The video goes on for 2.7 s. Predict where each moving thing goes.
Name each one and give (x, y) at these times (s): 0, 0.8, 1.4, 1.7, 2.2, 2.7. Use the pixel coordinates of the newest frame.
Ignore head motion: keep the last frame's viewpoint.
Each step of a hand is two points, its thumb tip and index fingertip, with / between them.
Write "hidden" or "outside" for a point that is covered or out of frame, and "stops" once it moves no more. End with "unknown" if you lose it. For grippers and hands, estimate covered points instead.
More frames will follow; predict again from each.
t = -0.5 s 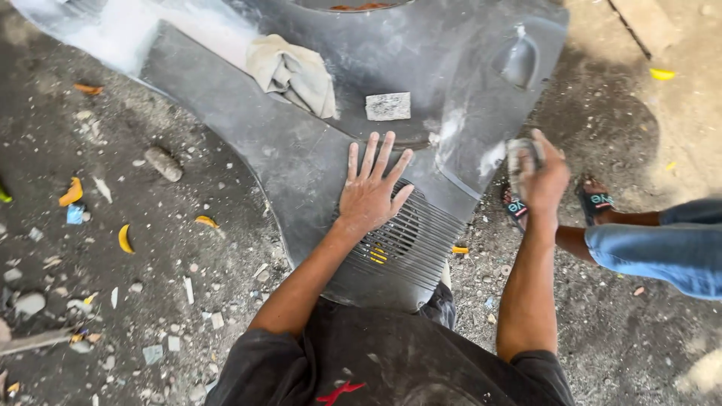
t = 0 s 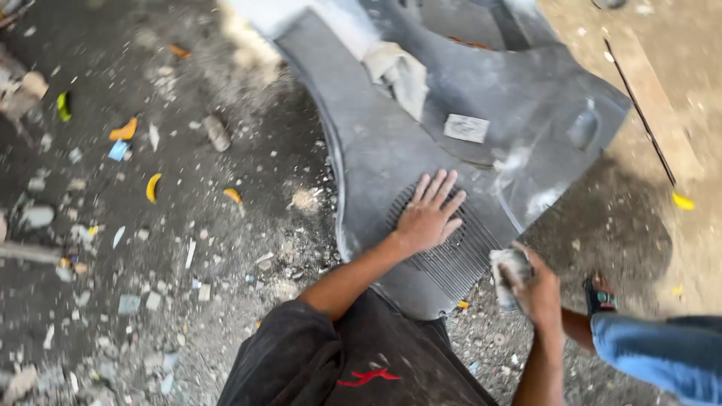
dusty gray sandpaper sheet: (509, 276) (434, 271) (272, 216) (253, 197) (231, 119) (228, 91)
left hand: (460, 222)/(463, 190) (422, 304)/(414, 276) (262, 222)/(267, 213) (241, 189)/(248, 184) (227, 114)/(232, 113) (238, 73)/(243, 77)
right hand: (507, 271)/(516, 239) (434, 264)/(433, 252) (265, 210)/(282, 197) (240, 191)/(258, 175) (225, 108)/(230, 100) (294, 94)/(305, 94)

